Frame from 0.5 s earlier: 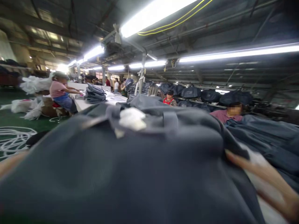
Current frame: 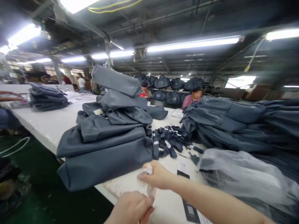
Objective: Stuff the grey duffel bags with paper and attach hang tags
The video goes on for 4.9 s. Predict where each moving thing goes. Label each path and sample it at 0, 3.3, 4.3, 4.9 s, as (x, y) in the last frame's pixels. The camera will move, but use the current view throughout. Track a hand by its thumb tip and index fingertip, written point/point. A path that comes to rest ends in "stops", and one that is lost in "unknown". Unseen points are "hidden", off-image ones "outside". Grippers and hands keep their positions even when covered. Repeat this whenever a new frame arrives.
grey duffel bag: hidden (152, 185) (165, 209) (169, 217)
crumpled white paper: (151, 192) hidden (125, 175) hidden
crumpled white paper: (148, 170) hidden (196, 222) outside
left hand: (150, 202)/(152, 196) (109, 215)/(104, 210) (148, 193)/(151, 188) (180, 173)/(178, 177)

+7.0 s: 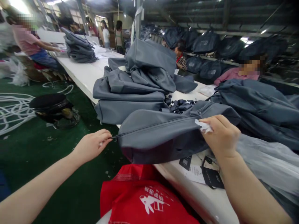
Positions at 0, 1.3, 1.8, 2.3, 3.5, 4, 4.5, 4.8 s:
grey duffel bag: (173, 136) (171, 146) (168, 143) (166, 141) (172, 144) (174, 145) (173, 148) (172, 148)
crumpled white paper: (101, 144) hidden hidden hidden (121, 146) (115, 157) (119, 168) (124, 166)
folded dark shoulder strap: hidden hidden hidden (173, 92) (140, 146) hidden hidden hidden
left hand: (110, 140)/(112, 137) (142, 138)/(141, 137) unknown

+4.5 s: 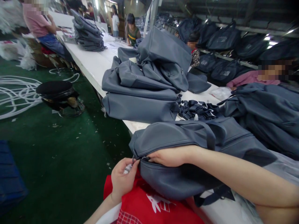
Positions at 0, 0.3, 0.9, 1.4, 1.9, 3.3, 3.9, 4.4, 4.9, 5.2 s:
grey duffel bag: (189, 156) (189, 155) (191, 159) (190, 173) (197, 174) (187, 157) (191, 153) (186, 155) (190, 134) (190, 135)
crumpled white paper: (128, 169) (134, 167) (149, 177) hidden hidden hidden hidden hidden hidden (152, 155)
left hand: (137, 160)/(135, 161) (138, 160)/(140, 161) (164, 172)/(169, 170) (205, 160)/(221, 156) (216, 154)/(213, 158) (187, 113)/(183, 114) (210, 145)/(214, 140) (227, 132)/(219, 132) (133, 121)/(136, 121) (157, 147)/(162, 136)
right hand: (148, 159)/(149, 166) (143, 154)/(143, 157) (225, 177)/(214, 166) (241, 184)/(233, 158) (248, 188)/(229, 169) (186, 169)/(184, 162) (223, 163)/(218, 162) (229, 154)/(228, 138) (239, 118)/(237, 116) (232, 119)/(227, 114)

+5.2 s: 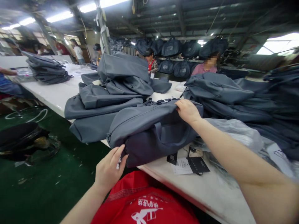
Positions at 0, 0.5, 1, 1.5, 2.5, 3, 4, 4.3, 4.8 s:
grey duffel bag: (152, 132) (145, 127) (154, 131) stops
crumpled white paper: (119, 164) (121, 126) (131, 152) (167, 165) (179, 173) (174, 164) (178, 192) (174, 188) (167, 179)
black and white hang tags: (192, 166) (192, 166) (193, 164) (204, 165) (210, 182) (210, 179) (219, 190) (211, 188) (192, 172)
left hand: (124, 154)/(124, 143) (126, 125)/(126, 121) (141, 153)/(143, 146) (177, 164)/(177, 164) (189, 178)/(185, 181) (185, 168)/(180, 172) (194, 176)/(191, 184) (193, 182)/(185, 181) (178, 167)/(179, 165)
right hand: (178, 108)/(175, 105) (194, 157)/(191, 157) (191, 167)/(194, 163) (208, 159)/(204, 162) (215, 163)/(211, 166) (210, 160)/(212, 164) (224, 156)/(214, 158) (213, 157)/(206, 159) (188, 166)/(196, 177)

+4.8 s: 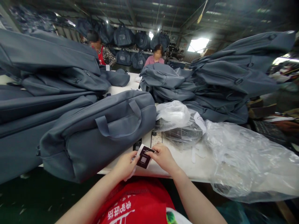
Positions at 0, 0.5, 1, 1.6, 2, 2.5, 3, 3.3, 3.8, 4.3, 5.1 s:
grey duffel bag: (100, 133) (100, 133) (100, 133) (100, 132) (96, 134) (104, 133) (106, 134) (109, 133) (107, 134) (105, 134) (109, 134)
crumpled white paper: (130, 173) (122, 162) (109, 185) (47, 173) (64, 149) (74, 137) (80, 130) (83, 127) (81, 130) (83, 139) (87, 127)
black and white hang tags: (144, 157) (129, 160) (117, 186) (79, 164) (78, 160) (84, 136) (109, 123) (97, 124) (95, 135) (96, 140) (100, 126)
left hand: (139, 156)/(140, 153) (129, 152)/(131, 153) (121, 175)/(122, 178) (66, 157)/(72, 157) (80, 144)/(81, 141) (86, 119)/(88, 119) (97, 115)/(97, 105) (91, 107)/(96, 110) (95, 110)/(96, 118) (97, 123)/(101, 119) (100, 110)/(102, 112)
right hand: (146, 151)/(154, 157) (145, 151)/(143, 146) (134, 144)/(126, 138) (95, 117)/(95, 110) (97, 121)/(96, 115) (87, 116)/(92, 117) (98, 99)/(101, 105) (103, 108)/(108, 111) (101, 122)/(109, 121) (99, 131)/(107, 126) (125, 101)/(122, 104)

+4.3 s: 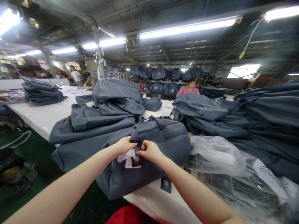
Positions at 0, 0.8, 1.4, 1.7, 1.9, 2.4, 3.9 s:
crumpled white paper: (125, 156) (128, 145) (128, 148) (130, 148) (129, 151) (135, 148) (129, 137)
black and white hang tags: (134, 160) (138, 148) (137, 151) (139, 151) (137, 156) (145, 146) (141, 150)
left hand: (138, 145)/(140, 141) (141, 133)/(140, 134) (140, 137)/(141, 137) (140, 137)/(141, 137) (139, 146)/(142, 138) (143, 139)/(142, 134) (136, 123)/(134, 128)
right hand: (137, 152)/(144, 149) (162, 129)/(160, 132) (145, 148)/(148, 150) (136, 156)/(137, 152) (134, 159)/(135, 153) (134, 155)/(135, 154) (141, 157)/(143, 153)

